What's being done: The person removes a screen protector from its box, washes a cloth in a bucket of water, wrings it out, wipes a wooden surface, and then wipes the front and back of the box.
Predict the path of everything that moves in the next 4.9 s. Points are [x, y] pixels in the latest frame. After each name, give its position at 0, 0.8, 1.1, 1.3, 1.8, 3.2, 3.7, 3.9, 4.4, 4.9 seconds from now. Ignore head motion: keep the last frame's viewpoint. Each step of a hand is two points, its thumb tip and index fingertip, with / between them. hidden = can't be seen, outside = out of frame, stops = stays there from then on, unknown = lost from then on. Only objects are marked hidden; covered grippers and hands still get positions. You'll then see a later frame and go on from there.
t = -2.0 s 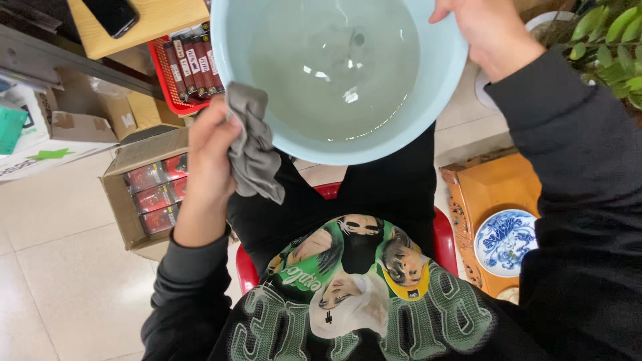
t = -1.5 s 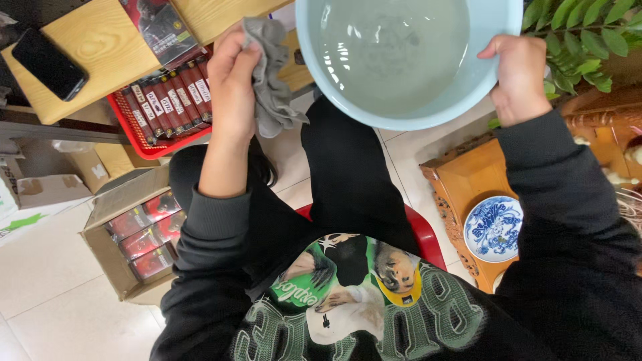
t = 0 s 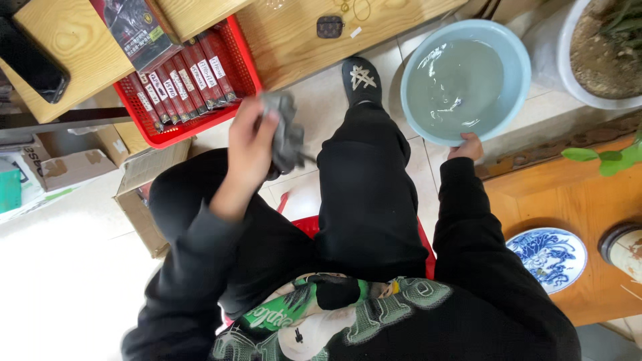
light blue plastic basin: [465, 82] [410, 117] stops
gray cloth: [285, 130] [199, 103] [155, 84] [160, 66] [190, 62] [171, 73] [206, 84] [189, 59] [194, 59] [229, 52]
left hand: [276, 118]/[276, 122] [114, 118]/[140, 91] [118, 90]/[114, 60] [111, 71]/[123, 54] [86, 71]/[132, 61] [90, 91]/[78, 84] [102, 59]/[121, 88] [100, 71]/[98, 82] [84, 66]/[79, 53] [150, 65]/[138, 70]
right hand: [464, 130]/[475, 133] [250, 83]/[236, 45] [184, 46]/[195, 46] [198, 35]/[200, 27] [250, 52]/[233, 26] [273, 31]/[259, 14] outside/[259, 1] [266, 20]/outside [275, 26]/outside outside

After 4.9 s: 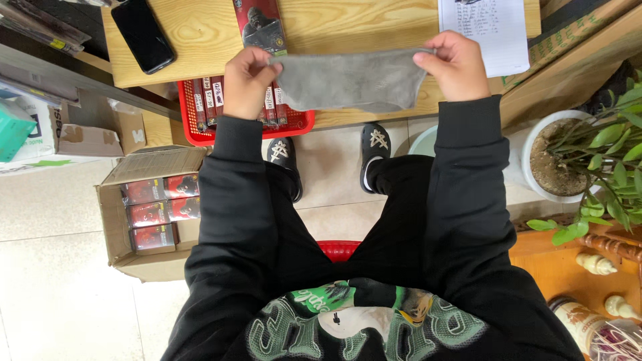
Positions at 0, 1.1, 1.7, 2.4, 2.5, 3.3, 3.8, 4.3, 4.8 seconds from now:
gray cloth: [347, 79] [359, 22] [361, 37] [345, 49] [344, 49] [352, 52] [355, 25] [346, 20] [346, 22]
left hand: [280, 69]/[274, 69] [310, 31]/[317, 22] [315, 56]/[321, 49] [301, 43]/[296, 32] [298, 35]/[291, 26] [298, 41]/[294, 34] [293, 3]/outside [324, 28]/[311, 1] [335, 26]/outside

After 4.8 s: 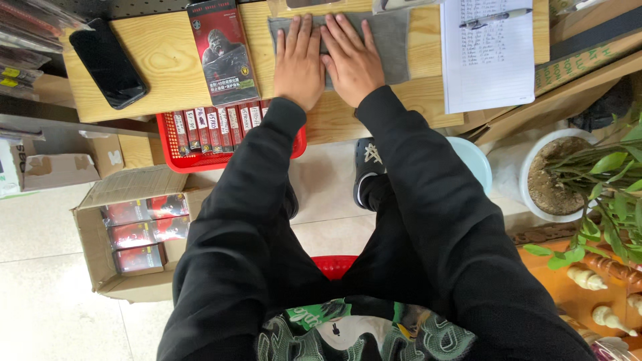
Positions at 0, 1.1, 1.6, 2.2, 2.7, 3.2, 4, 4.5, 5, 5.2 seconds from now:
gray cloth: [339, 50] [341, 51] [350, 66] [340, 46] [342, 41] [342, 41] [339, 50] [345, 49] [349, 48] [361, 45]
left hand: [327, 55]/[323, 20] [285, 86]/[306, 69] [292, 35]/[283, 35] [338, 38]/[335, 24] [341, 47]/[299, 0] [326, 42]/outside [289, 86]/[291, 98] [313, 74]/[306, 78] [331, 74]/[327, 76] [331, 93]/[329, 94]
right hand: [319, 56]/[318, 23] [401, 75]/[399, 76] [413, 17]/[418, 7] [330, 34]/[324, 12] [344, 45]/[352, 6] [359, 41]/outside [331, 101]/[337, 80] [313, 54]/[307, 52] [341, 31]/[357, 48] [366, 15]/[389, 35]

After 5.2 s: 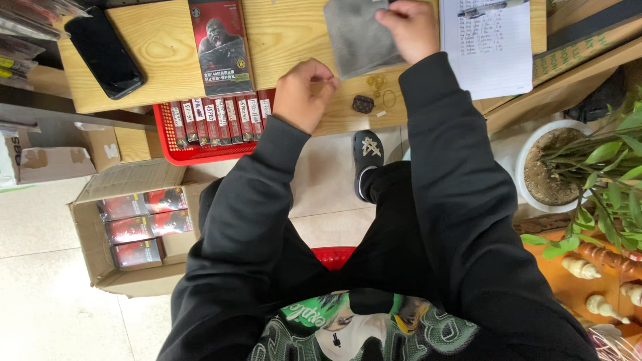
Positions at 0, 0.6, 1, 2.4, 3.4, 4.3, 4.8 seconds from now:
gray cloth: [363, 37] [369, 39] [368, 35] [325, 97] [328, 42] [330, 41] [333, 64]
left hand: [333, 86]/[331, 86] [343, 104]/[334, 100] [341, 106]/[333, 98] [323, 87]/[308, 83] [307, 15]/outside [327, 87]/[317, 24] [311, 49]/[292, 62]
right hand: [368, 7]/[391, 27] [389, 13]/[395, 11] [383, 20]/[398, 15] [357, 97]/[357, 92] unknown

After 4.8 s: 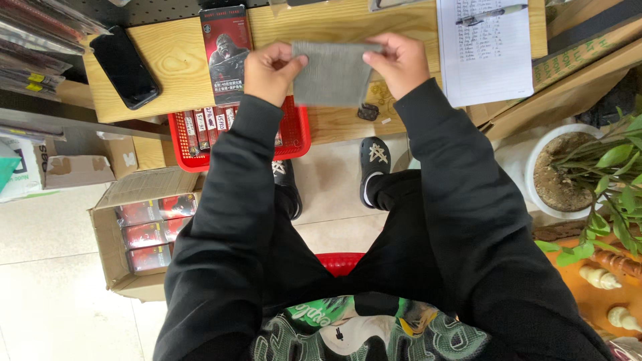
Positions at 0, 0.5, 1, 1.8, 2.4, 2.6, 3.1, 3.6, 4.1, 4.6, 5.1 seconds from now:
gray cloth: [331, 73] [325, 50] [323, 49] [337, 86] [359, 83] [353, 79] [304, 170] [329, 119] [325, 151] [386, 111] [377, 182]
red screen protector box with gorilla picture: [228, 54] [228, 54] [228, 54] [231, 58] [280, 101] [308, 99] [273, 111] [318, 160] [292, 124] [333, 165] [339, 200]
left hand: [310, 60]/[292, 72] [313, 43]/[304, 20] [329, 52]/[303, 14] [232, 81]/[206, 82] [286, 119]/[284, 112] [320, 143]/[303, 99] [243, 113]/[283, 94] [302, 144]/[335, 119] [266, 122]/[308, 107] [321, 175]/[326, 131] [330, 217]/[349, 163]
right hand: [363, 60]/[362, 47] [337, 34]/[338, 11] [320, 61]/[335, 18] [372, 70]/[355, 60] [367, 76]/[365, 80] [359, 102]/[350, 86] [298, 213]/[290, 178] [322, 160]/[318, 113] [336, 190]/[324, 142] [390, 131]/[384, 113] [411, 246]/[354, 186]

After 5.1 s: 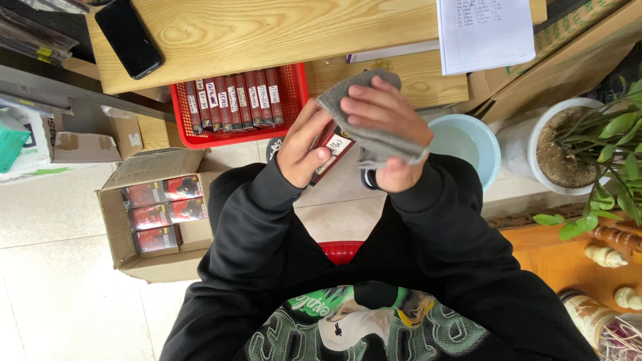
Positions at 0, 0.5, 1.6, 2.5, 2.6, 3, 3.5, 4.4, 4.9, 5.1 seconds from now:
gray cloth: [369, 115] [381, 110] [392, 93] [324, 140] [333, 145] [341, 122] [365, 118] [374, 80] [301, 141] [312, 120]
red screen protector box with gorilla picture: [334, 142] [336, 126] [339, 129] [270, 90] [262, 87] [301, 107] [292, 95] [330, 120] [284, 96] [317, 110]
left hand: [326, 157]/[345, 110] [335, 159]/[337, 100] [312, 147]/[332, 99] [248, 87]/[267, 69] [238, 84]/[255, 69] [284, 100]/[291, 73] [263, 86]/[295, 82] [291, 105]/[336, 107] [246, 94]/[295, 78] [282, 103]/[315, 85]
right hand: [402, 171]/[349, 125] [407, 145]/[370, 91] [416, 87]/[377, 73] [340, 169]/[310, 129] [346, 171]/[316, 134] [340, 143]/[321, 106] [374, 135]/[355, 93] [387, 83]/[369, 47] [297, 189]/[268, 153] [311, 160]/[296, 121]

